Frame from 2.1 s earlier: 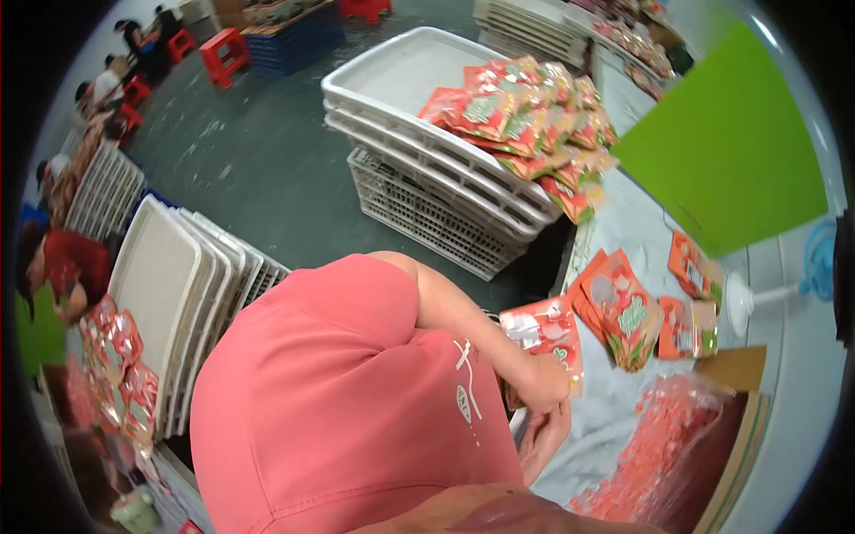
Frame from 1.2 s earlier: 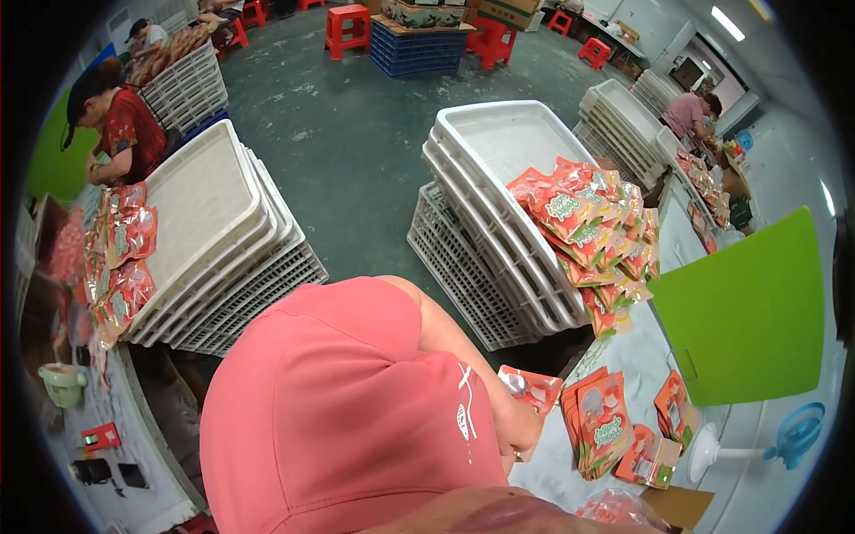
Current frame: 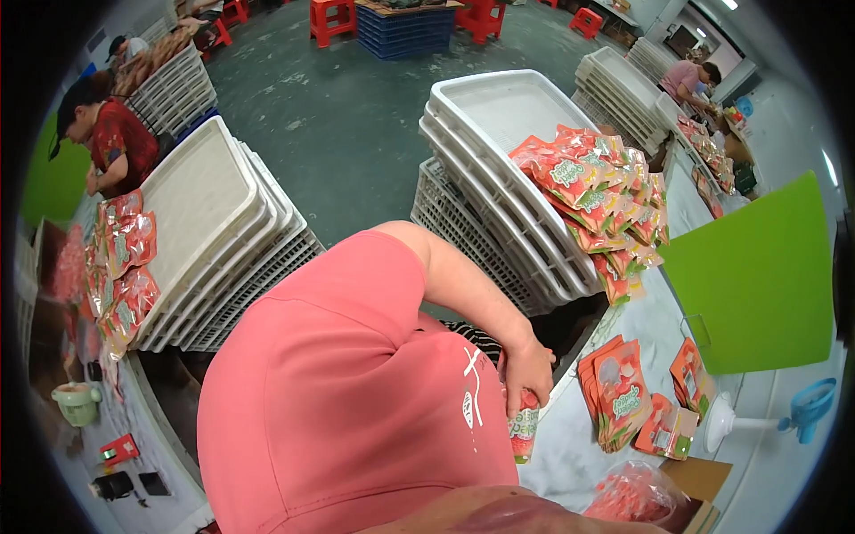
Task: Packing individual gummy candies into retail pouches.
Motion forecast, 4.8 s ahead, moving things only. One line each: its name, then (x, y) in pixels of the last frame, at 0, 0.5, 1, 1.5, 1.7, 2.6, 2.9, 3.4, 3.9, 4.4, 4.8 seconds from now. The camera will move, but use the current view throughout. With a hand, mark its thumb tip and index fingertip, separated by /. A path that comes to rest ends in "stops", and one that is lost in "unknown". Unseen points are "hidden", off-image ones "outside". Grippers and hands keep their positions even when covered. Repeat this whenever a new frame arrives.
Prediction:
red Peeled Fudge pouch: (525, 419) (524, 421) (522, 424) (487, 444) (490, 447) (511, 437) (516, 427) (502, 421) stops
bunch of wrapped red gummy candies: hidden hidden hidden hidden hidden (534, 532) (518, 510) (543, 472) stops
left hand: (503, 417)/(532, 405) (522, 410)/(553, 391) (543, 372)/(553, 374) (466, 452)/(502, 469) (472, 454)/(504, 464) (527, 421)/(531, 426) (532, 409)/(536, 415) (520, 403)/(523, 409) (515, 402)/(518, 407) stops
right hand: (544, 381)/(530, 363) (557, 350)/(541, 329) (528, 447)/(540, 431) (459, 438)/(480, 433) (470, 463)/(471, 452) (522, 514)/(541, 524) (499, 500)/(525, 513) outside (497, 510)/(514, 516) (526, 499)/(542, 509) (507, 492)/(517, 501)

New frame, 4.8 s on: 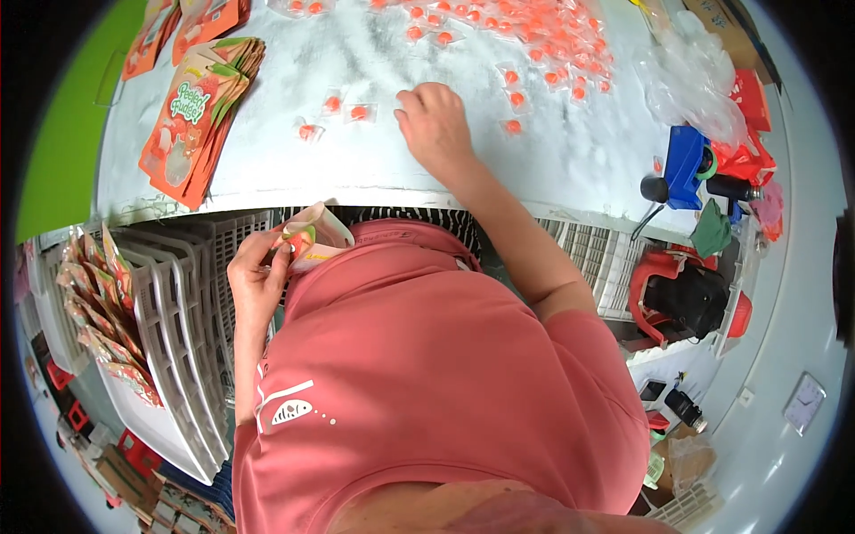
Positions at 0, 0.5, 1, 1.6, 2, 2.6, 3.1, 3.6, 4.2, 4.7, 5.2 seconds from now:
bunch of wrapped red gummy candies: (334, 115) (334, 115) (334, 115) (334, 115) (334, 115) (334, 115) (350, 122) (313, 121) stops
left hand: (283, 246)/(284, 236) (282, 245)/(283, 236) (283, 242)/(281, 242) (285, 245)/(286, 233) (284, 249)/(287, 238) (288, 246)/(286, 240) (290, 253)/(292, 239) (292, 256)/(294, 241) (293, 256)/(298, 236) (296, 255)/(302, 238) (297, 257)/(303, 243)
right hand: (399, 117)/(402, 97) (508, 112)/(510, 96) (504, 124)/(507, 104) (451, 61)/(449, 40) (515, 74)/(512, 57) (473, 125)/(474, 93) (346, 154)/(351, 93) (398, 27)/(402, 2) (485, 88)/(481, 66) (453, 114)/(454, 88) (429, 104)/(437, 78)

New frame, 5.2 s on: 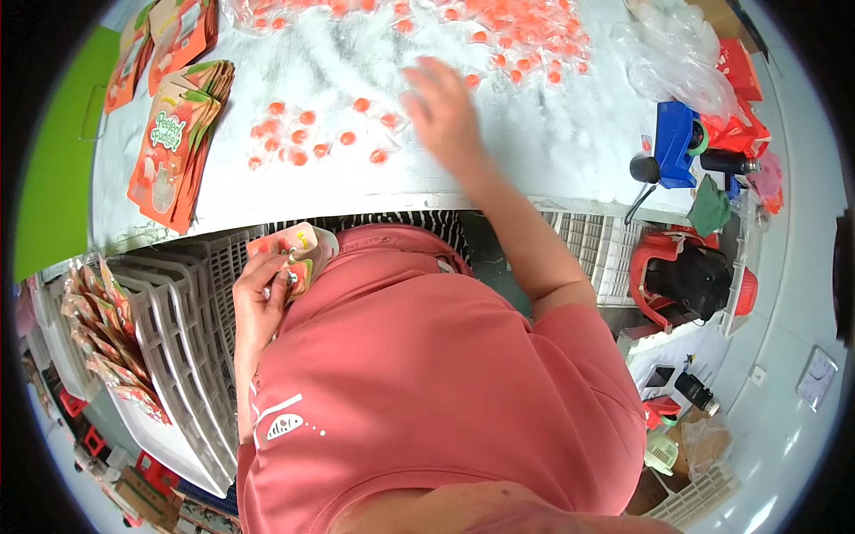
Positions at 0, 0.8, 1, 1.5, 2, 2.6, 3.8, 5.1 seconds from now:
red Peeled Fudge pouch: (297, 255) (298, 254) (300, 250) (300, 254) (303, 257) (260, 235) (303, 172) (206, 211)
bunch of wrapped red gummy candies: (287, 136) (287, 136) (287, 136) (287, 136) (287, 136) (287, 136) (323, 105) (313, 136)
left hand: (283, 271)/(287, 257) (286, 272)/(290, 255) (287, 266)/(292, 252) (287, 271)/(292, 256) (280, 270)/(284, 257) (243, 254)/(240, 241) (283, 174)/(286, 155) (199, 240)/(194, 228)
right hand: (399, 106)/(404, 79) (508, 71)/(507, 57) (525, 93)/(519, 78) (433, 104)/(437, 71) (356, 166)/(344, 116) (366, 124)/(364, 119) (312, 71)/(306, 81) (286, 176)/(276, 164)

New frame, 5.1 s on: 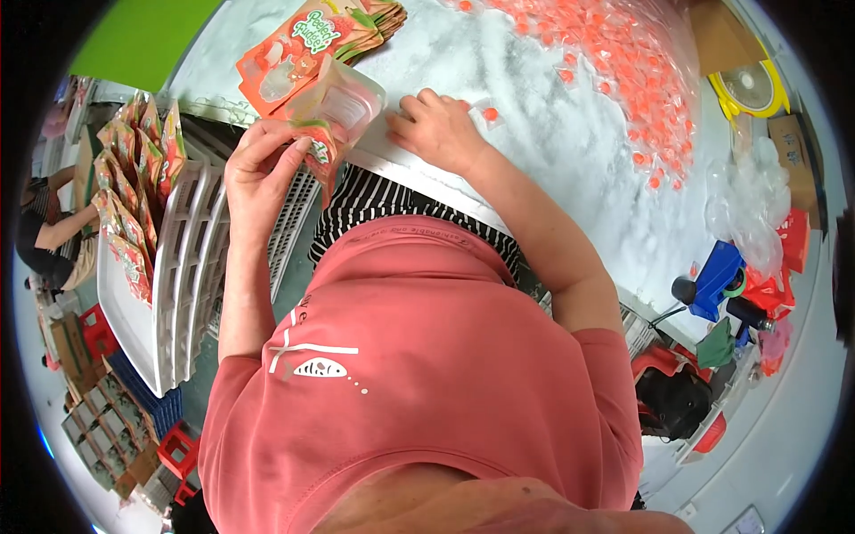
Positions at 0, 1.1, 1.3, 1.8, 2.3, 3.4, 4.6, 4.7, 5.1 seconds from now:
red Peeled Fudge pouch: (329, 123) (430, 123) (419, 128) (412, 117) (415, 118) (416, 123) (409, 166) (414, 179) (416, 188)
bunch of wrapped red gummy candies: (434, 117) (490, 87) hidden hidden hidden hidden hidden hidden hidden
left hand: (304, 145)/(307, 130) (413, 113)/(415, 97) (410, 118)/(414, 101) (375, 124)/(381, 113) (377, 129)/(380, 114) (396, 131)/(403, 112) (380, 143)/(399, 133) (387, 149)/(408, 138) (393, 157)/(417, 146)
right hand: (401, 138)/(398, 123) (491, 71)/(487, 62) (461, 86)/(458, 60) (515, 80)/(509, 38) (476, 118)/(479, 104) (447, 146)/(452, 119) (437, 216)/(435, 184) (434, 229)/(429, 204) (424, 221)/(424, 194)

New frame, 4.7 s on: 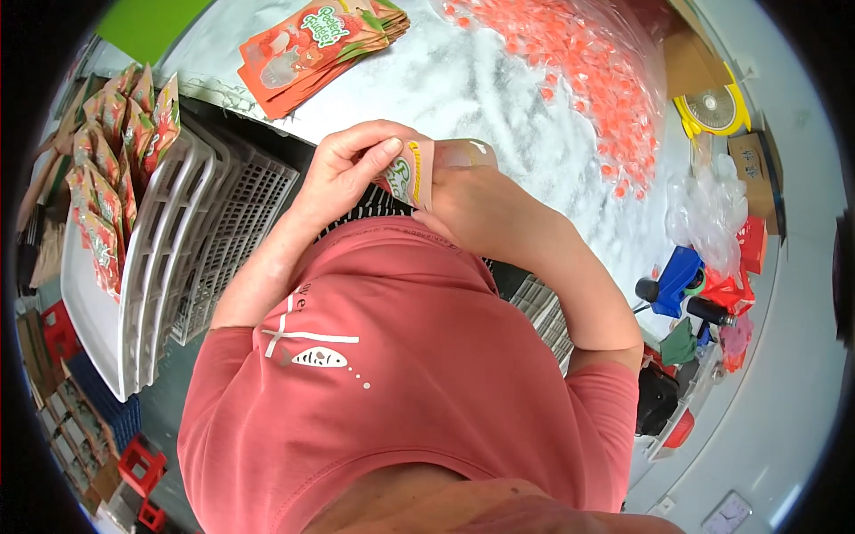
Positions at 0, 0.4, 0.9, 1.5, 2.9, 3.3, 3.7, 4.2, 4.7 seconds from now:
red Peeled Fudge pouch: (414, 171) (417, 179) (410, 171) (423, 181) (436, 174) (420, 153) (368, 159) (283, 233) (86, 288)
left hand: (393, 140)/(411, 133) (398, 148)/(419, 141) (388, 145)/(404, 141) (399, 154)/(408, 144) (389, 171)/(395, 158) (360, 152)/(368, 155) (302, 156)/(310, 156) (228, 230)/(231, 229) (58, 286)/(67, 286)
right hand: (429, 219)/(425, 196) (422, 211)/(424, 185) (427, 229)/(421, 202) (464, 182)/(467, 169) (465, 177)/(469, 175) (467, 142)/(467, 142) (432, 168)/(430, 157) (287, 187)/(287, 178) (296, 138)/(288, 148)

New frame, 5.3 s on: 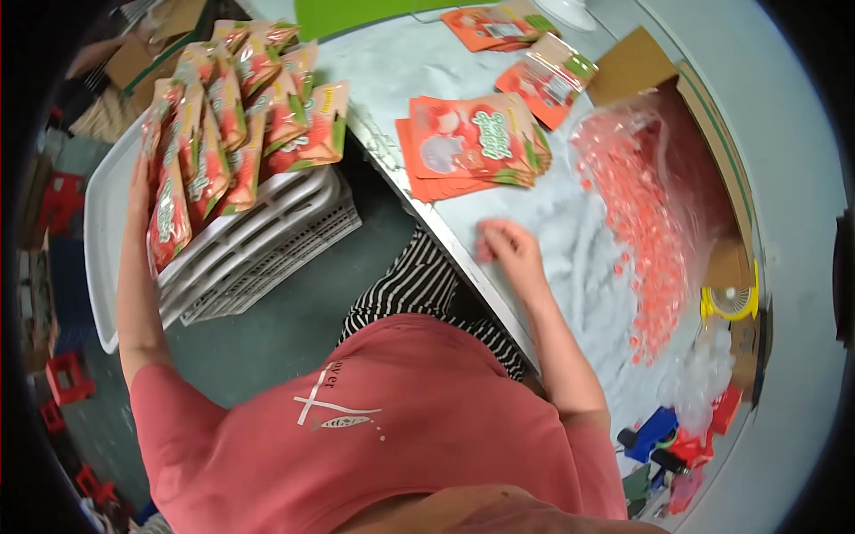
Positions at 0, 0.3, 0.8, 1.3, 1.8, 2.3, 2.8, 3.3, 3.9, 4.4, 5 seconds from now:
red Peeled Fudge pouch: (474, 138) (478, 137) (512, 147) (507, 253) (492, 267) (507, 272) (507, 276) (548, 256) (546, 274) (557, 278) (551, 294)
left hand: (157, 134)/(173, 127) (130, 152)/(135, 140) (295, 153)/(299, 124) (530, 294)/(514, 284) (525, 286)/(513, 285) (534, 298)/(514, 295) (525, 301)/(514, 302) (536, 316)/(532, 309) (539, 335)/(538, 326) (541, 344)/(539, 336) (529, 356)/(525, 348)
right hand: (491, 230)/(481, 227) (518, 163)/(532, 152) (550, 180)/(547, 179) (511, 305)/(511, 304) (515, 307)/(512, 310) (521, 308)/(517, 312) (546, 304)/(548, 308) (529, 315)/(529, 311) (552, 329)/(546, 313) (554, 323)/(554, 301) (544, 309)/(546, 283)

